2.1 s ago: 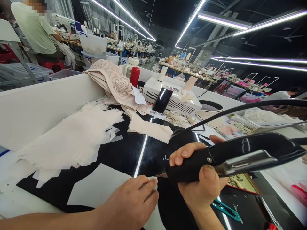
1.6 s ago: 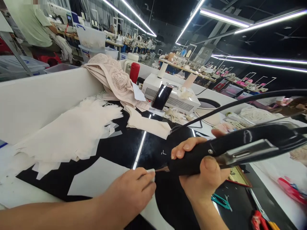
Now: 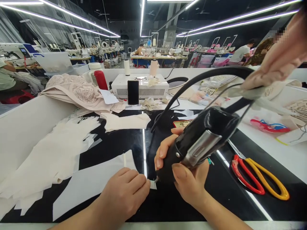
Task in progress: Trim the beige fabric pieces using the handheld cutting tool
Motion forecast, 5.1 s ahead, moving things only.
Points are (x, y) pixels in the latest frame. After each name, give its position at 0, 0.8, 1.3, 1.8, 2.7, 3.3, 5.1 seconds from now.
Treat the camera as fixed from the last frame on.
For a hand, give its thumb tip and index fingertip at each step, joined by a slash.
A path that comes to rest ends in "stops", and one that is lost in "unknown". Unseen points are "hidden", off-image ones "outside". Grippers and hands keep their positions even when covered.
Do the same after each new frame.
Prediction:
black handheld electric cutter: (199, 142) (205, 139) (202, 141) (209, 150) (196, 155) (168, 148) hidden
left hand: (146, 183)/(149, 187) (146, 182)/(150, 186) (149, 185)/(152, 186) (149, 184)/(152, 185) (137, 181)/(141, 185) (141, 181)/(139, 187) (140, 180)/(137, 190)
right hand: (172, 161)/(175, 136) (174, 157)/(180, 144) (173, 155)/(178, 135) (173, 165)/(179, 139) (180, 171)/(182, 139) (158, 157)/(165, 132) unknown

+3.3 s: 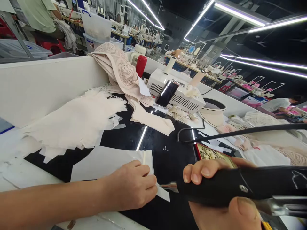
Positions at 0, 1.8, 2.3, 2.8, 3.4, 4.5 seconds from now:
black handheld electric cutter: (254, 190) hidden (285, 202) (271, 175) (247, 165) (206, 146)
beige fabric piece with seam: (115, 163) (115, 163) (121, 163) (125, 172) (130, 184) (128, 181)
left hand: (152, 184)/(148, 188) (150, 182)/(145, 190) (146, 173)/(147, 180) unknown

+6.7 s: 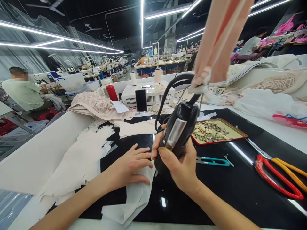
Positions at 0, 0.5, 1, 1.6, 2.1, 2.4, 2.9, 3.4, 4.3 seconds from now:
black handheld electric cutter: (177, 134) (177, 131) (189, 141) (192, 146) (165, 122) (166, 122) (165, 124) (168, 129) (176, 132)
beige fabric piece with seam: (137, 194) (137, 182) (135, 194) (137, 195) (139, 195) (140, 194) (139, 194) (139, 195) (137, 192)
left hand: (149, 184)/(152, 171) (139, 182)/(149, 188) (145, 167)/(153, 168) (148, 170)/(151, 172) (146, 168)/(152, 171) (146, 169)/(152, 170) (145, 170)/(152, 171) (145, 170)/(151, 173) (149, 178)/(152, 180)
right hand: (154, 145)/(163, 139) (153, 143)/(167, 135) (168, 155)/(173, 134) (175, 154)/(178, 134) (151, 130)/(158, 118) (151, 130)/(158, 119) (150, 131)/(157, 121) (153, 135)/(159, 124) (158, 140)/(164, 126)

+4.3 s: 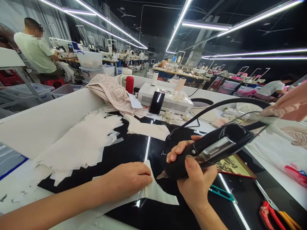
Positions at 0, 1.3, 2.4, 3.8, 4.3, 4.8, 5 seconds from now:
black handheld electric cutter: (209, 151) (246, 173) (251, 180) (208, 159) (287, 170) stops
beige fabric piece with seam: (132, 192) (129, 178) (121, 182) (120, 182) (120, 178) (135, 180) (139, 157)
left hand: (147, 182)/(150, 185) (148, 187)/(158, 191) (154, 203)/(160, 198) (158, 207)/(161, 196) (156, 185)/(151, 183) (154, 150)/(157, 147) (147, 125)/(148, 122)
right hand: (185, 152)/(192, 140) (212, 169)/(218, 153) (212, 179)/(218, 161) (184, 158)/(192, 147) unknown

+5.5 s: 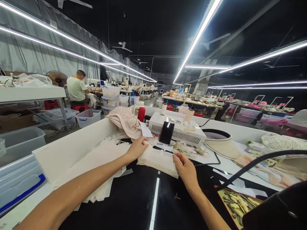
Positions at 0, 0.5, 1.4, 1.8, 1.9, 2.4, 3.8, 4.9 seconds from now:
beige fabric piece with seam: hidden hidden (106, 170) (131, 219) (131, 220) (135, 222) (142, 220) (143, 218)
left hand: (150, 143)/(148, 141) (132, 145)/(130, 142) (121, 157)/(117, 159) (145, 190)/(138, 188) (149, 193)/(141, 192) (151, 191)/(142, 197) (141, 172)/(142, 175) (142, 161)/(138, 161)
right hand: (172, 154)/(172, 157) (170, 162)/(169, 159) (151, 182)/(151, 174) (138, 217)/(134, 223) (138, 220)/(136, 226) outside (166, 201)/(149, 186) (150, 169)/(142, 163)

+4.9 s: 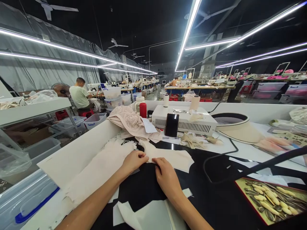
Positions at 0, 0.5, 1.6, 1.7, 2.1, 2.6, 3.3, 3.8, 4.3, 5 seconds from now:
beige fabric piece with seam: (151, 216) (151, 216) outside outside outside (161, 229) (161, 229) (160, 229) outside (161, 224)
left hand: (149, 158)/(146, 158) (147, 156)/(147, 153) outside outside outside outside outside outside outside outside
right hand: (158, 166)/(150, 160) (153, 159)/(155, 157) unknown

